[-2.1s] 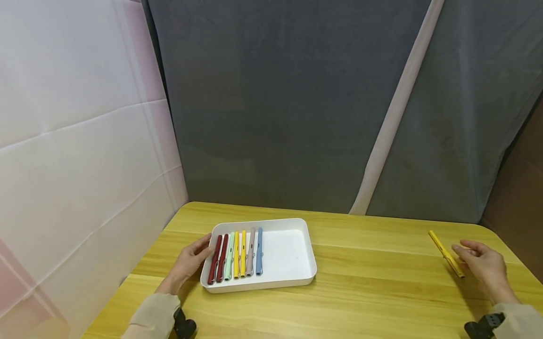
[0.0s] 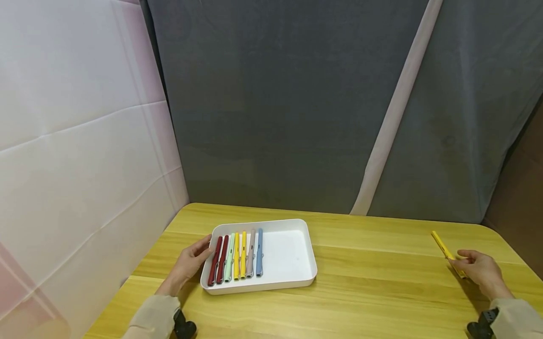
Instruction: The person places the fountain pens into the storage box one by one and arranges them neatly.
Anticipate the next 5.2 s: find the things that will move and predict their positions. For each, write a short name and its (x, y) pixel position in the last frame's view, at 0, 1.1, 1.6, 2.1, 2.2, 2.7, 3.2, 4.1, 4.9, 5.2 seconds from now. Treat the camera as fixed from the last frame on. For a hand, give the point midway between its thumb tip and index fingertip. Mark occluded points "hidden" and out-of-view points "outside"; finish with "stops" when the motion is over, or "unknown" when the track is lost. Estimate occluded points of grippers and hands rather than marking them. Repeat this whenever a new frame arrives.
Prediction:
yellow fountain pen: (448, 254) (448, 254) (448, 254) (448, 253) (448, 253) (438, 248) (418, 235) (404, 233) (387, 232) (379, 231)
right hand: (441, 254) (438, 259) (438, 261) (439, 263) (438, 263) (430, 255) (412, 246) (396, 242) (377, 239) (367, 238)

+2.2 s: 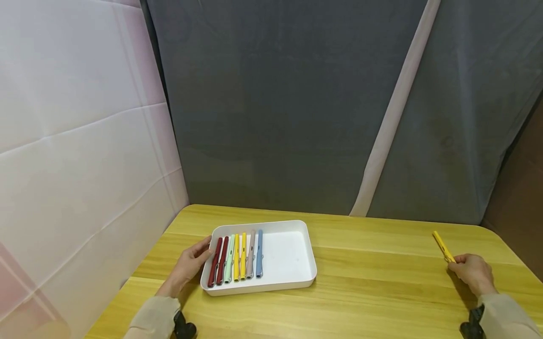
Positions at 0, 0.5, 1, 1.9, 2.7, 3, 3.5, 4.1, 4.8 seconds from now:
yellow fountain pen: (447, 253) (438, 248) (418, 236) (404, 234) (387, 232) (379, 232) (371, 230) (355, 230) (340, 230)
right hand: (438, 264) (430, 256) (412, 246) (396, 243) (377, 240) (367, 239) (356, 238) (342, 237) (329, 238)

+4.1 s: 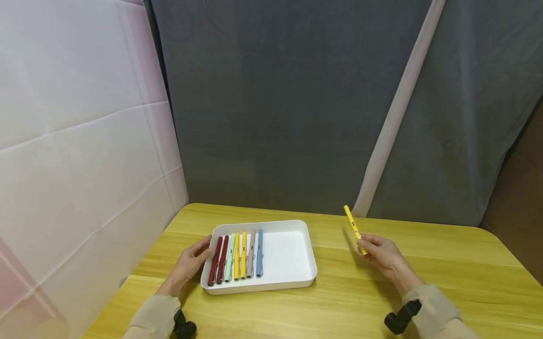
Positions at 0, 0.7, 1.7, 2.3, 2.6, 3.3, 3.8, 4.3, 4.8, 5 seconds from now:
yellow fountain pen: (356, 231) (341, 230) (324, 231) (315, 233) (314, 233) (308, 233) (305, 233) (303, 234) stops
right hand: (343, 237) (329, 238) (314, 240) (306, 241) (304, 241) (298, 242) (295, 242) (292, 243) stops

